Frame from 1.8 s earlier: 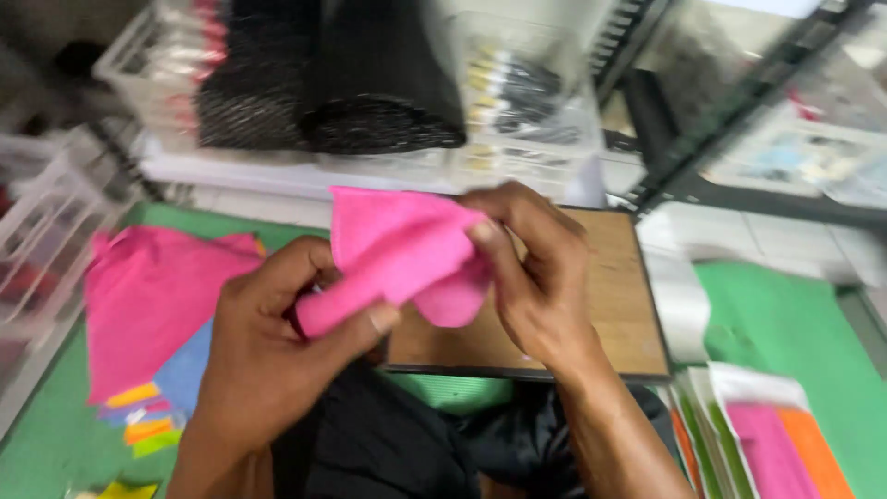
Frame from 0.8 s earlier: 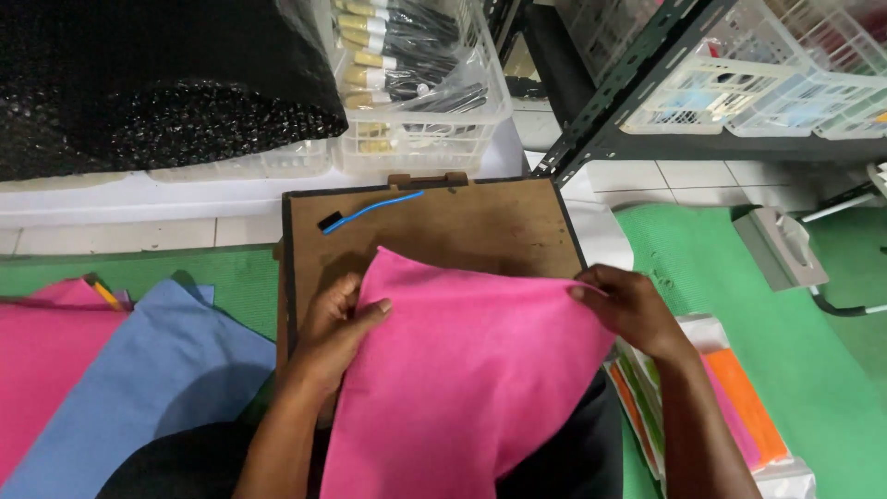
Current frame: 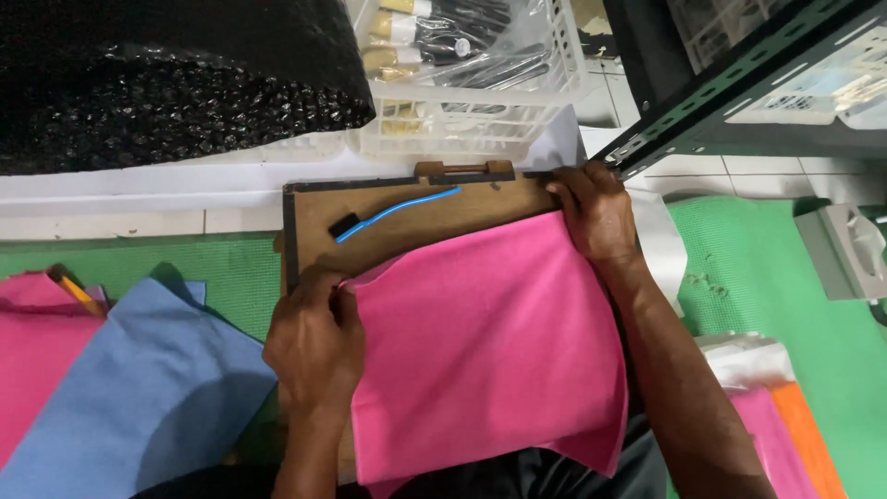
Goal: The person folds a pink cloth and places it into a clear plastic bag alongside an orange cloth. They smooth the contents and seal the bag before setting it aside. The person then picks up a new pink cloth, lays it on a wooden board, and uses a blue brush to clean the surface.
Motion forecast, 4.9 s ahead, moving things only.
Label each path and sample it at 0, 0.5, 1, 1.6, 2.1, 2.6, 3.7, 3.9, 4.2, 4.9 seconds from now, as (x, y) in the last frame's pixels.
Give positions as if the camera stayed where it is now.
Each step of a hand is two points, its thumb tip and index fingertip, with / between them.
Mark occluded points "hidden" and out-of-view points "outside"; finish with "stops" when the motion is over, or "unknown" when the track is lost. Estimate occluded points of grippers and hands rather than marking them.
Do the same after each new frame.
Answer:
pink microfiber cloth: (485, 353) (463, 361) (503, 331) (508, 342) (507, 319) (479, 342) (478, 334) stops
blue brush with black bristles: (395, 209) (394, 208) (400, 282) (405, 278) (429, 284) (616, 250) (620, 252) (509, 260) (574, 261) (661, 287)
left hand: (347, 288)/(343, 287) (358, 310)/(376, 287) (362, 310)/(339, 260) (364, 307)/(339, 255) (365, 306)/(341, 254) (351, 287)/(337, 249) (397, 300)/(375, 247) stops
right hand: (547, 183)/(553, 174) (434, 196)/(423, 192) (432, 317)/(407, 291) (439, 313)/(432, 300) (448, 326)/(436, 295) (581, 270)/(605, 254) (615, 280)/(605, 284) (531, 305)/(505, 284) (578, 294)/(575, 293) (666, 316)/(654, 298)

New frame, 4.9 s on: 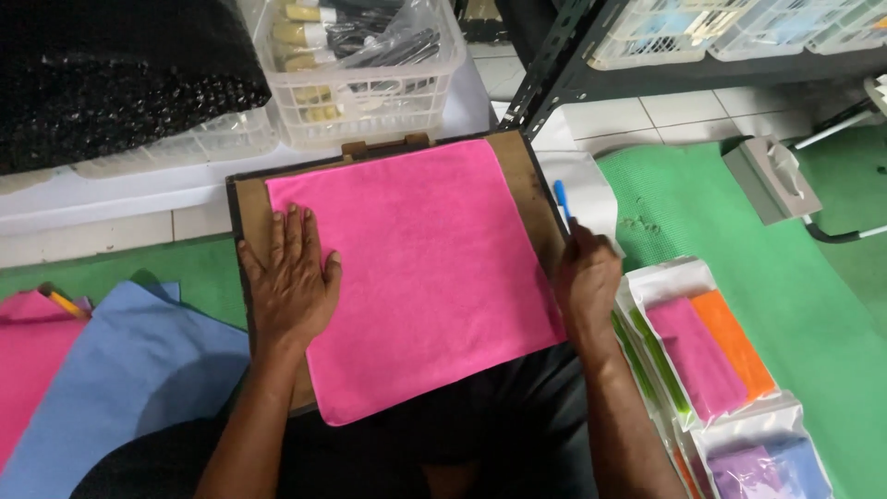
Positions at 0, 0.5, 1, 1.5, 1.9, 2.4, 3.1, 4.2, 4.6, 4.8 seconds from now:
pink microfiber cloth: (413, 274) (414, 275) (409, 278) (415, 280) (405, 260) (414, 256) (416, 262) (416, 253) (420, 255) (413, 250)
blue brush with black bristles: (564, 211) (586, 239) (523, 260) (494, 173) (488, 137) (524, 217) (583, 252) (637, 324) (538, 299) (547, 298)
left hand: (335, 255)/(309, 214) (336, 257)/(310, 215) (332, 260)/(306, 218) (297, 200)/(287, 185) (294, 166)/(285, 143) (351, 287)/(332, 239) (357, 289)/(334, 242) (356, 297)/(327, 246) (344, 394)/(349, 372) (313, 395)/(334, 378)
right hand: (576, 237)/(566, 225) (599, 266)/(589, 248) (533, 303)/(532, 284) (496, 188)/(505, 183) (486, 159)/(499, 148) (548, 249)/(549, 236) (584, 282)/(581, 274) (633, 357)/(633, 335) (544, 321)/(553, 307) (557, 320)/(566, 311)

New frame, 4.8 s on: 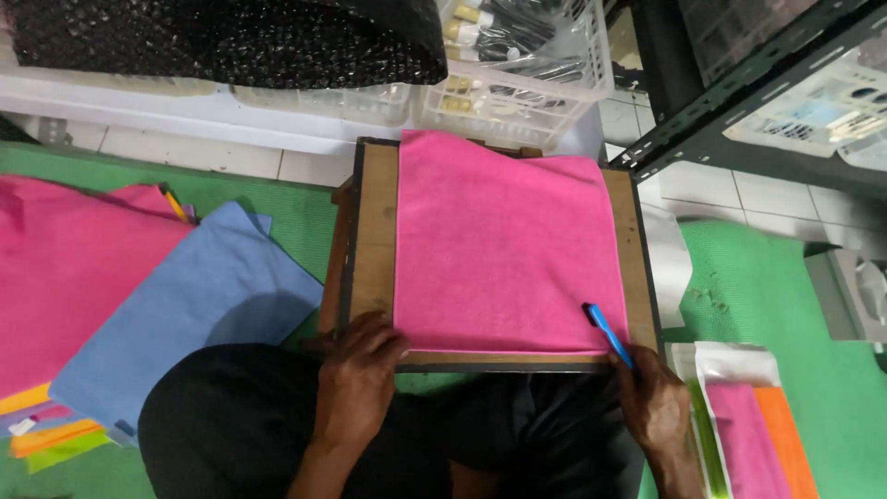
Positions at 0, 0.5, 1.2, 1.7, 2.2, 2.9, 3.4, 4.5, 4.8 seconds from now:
pink microfiber cloth: (504, 252) (501, 272) (479, 268) (484, 269) (505, 288) (641, 439) (527, 324) (537, 326) (544, 324)
blue brush with black bristles: (611, 338) (538, 350) (449, 141) (443, 130) (473, 132) outside (612, 201) (413, 243) (424, 233)
left hand: (386, 356)/(410, 347) (408, 364)/(382, 328) (403, 343)/(344, 293) (404, 343)/(350, 294) (412, 349)/(401, 331) (438, 386)/(439, 369) (432, 260)/(438, 234) (347, 220)/(363, 211) (369, 205)/(387, 185)
right hand: (617, 362)/(626, 357) (566, 370)/(552, 354) (473, 160)/(479, 168) (445, 148)/(460, 143) (478, 165)/(487, 172) (873, 315)/outside (598, 232)/(611, 220) (414, 270)/(433, 258) (432, 267)/(438, 258)

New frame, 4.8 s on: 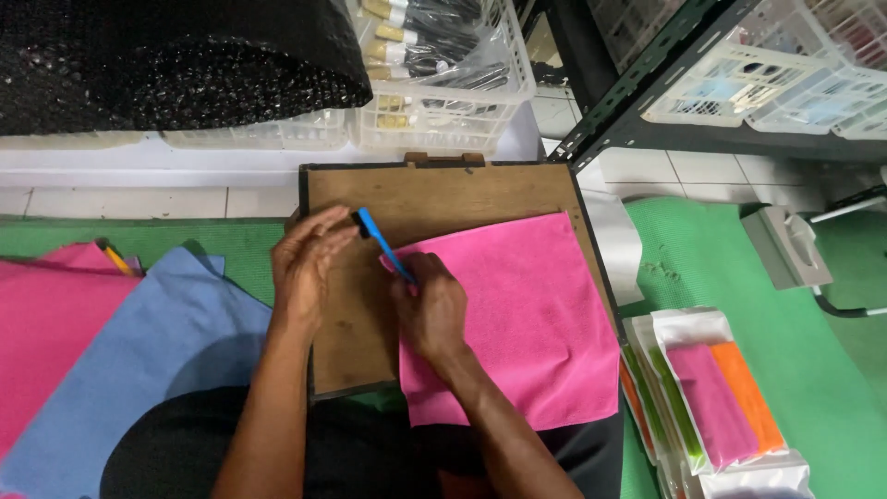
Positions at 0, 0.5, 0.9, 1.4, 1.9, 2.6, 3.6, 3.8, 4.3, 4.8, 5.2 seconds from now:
pink microfiber cloth: (510, 319) (551, 437) outside (488, 320) (506, 303) (481, 303) (473, 284) (483, 280) (470, 281) stops
blue brush with black bristles: (384, 247) (683, 301) (630, 226) (603, 187) (416, 250) (500, 235) (536, 168) (410, 221) (458, 221) (482, 219) (611, 242)
left hand: (324, 227)/(340, 205) (518, 390)/(537, 360) (451, 459)/(433, 453) (387, 229)/(393, 213) (404, 283)/(390, 245) (398, 283)/(384, 239) (383, 216)/(390, 183) (402, 250)/(392, 210) stops
right hand: (396, 278)/(401, 269) (674, 393)/(655, 379) outside (588, 209)/(594, 212) (448, 296)/(432, 277) (525, 274)/(522, 288) (527, 210)/(539, 185) (439, 268)/(426, 238) (495, 267)/(475, 247) (512, 272)/(501, 247) (605, 275)/(596, 275)

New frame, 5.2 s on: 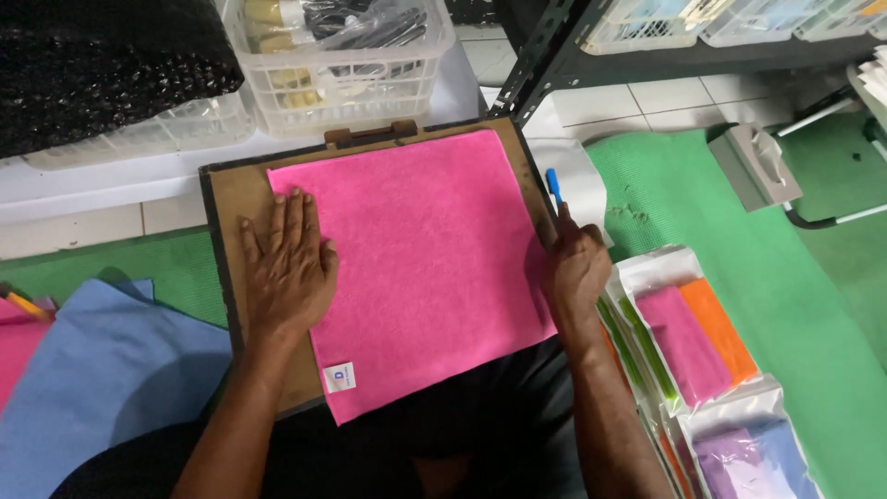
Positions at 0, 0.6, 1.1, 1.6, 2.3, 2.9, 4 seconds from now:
blue brush with black bristles: (557, 194) (499, 219) (570, 225) (532, 245) (512, 256) (527, 273) (506, 179)
left hand: (331, 248)/(309, 201) (334, 247)/(306, 203) (334, 248)/(307, 200) (360, 290)/(349, 240) (360, 291)/(348, 239) (359, 290)/(347, 238) (296, 157)/(296, 153)
right hand: (555, 231)/(548, 232) (517, 275)/(501, 245) (561, 267)/(562, 247) (538, 285)/(530, 253) (529, 310)/(516, 283) (539, 333)/(532, 323) (521, 203)/(523, 205)

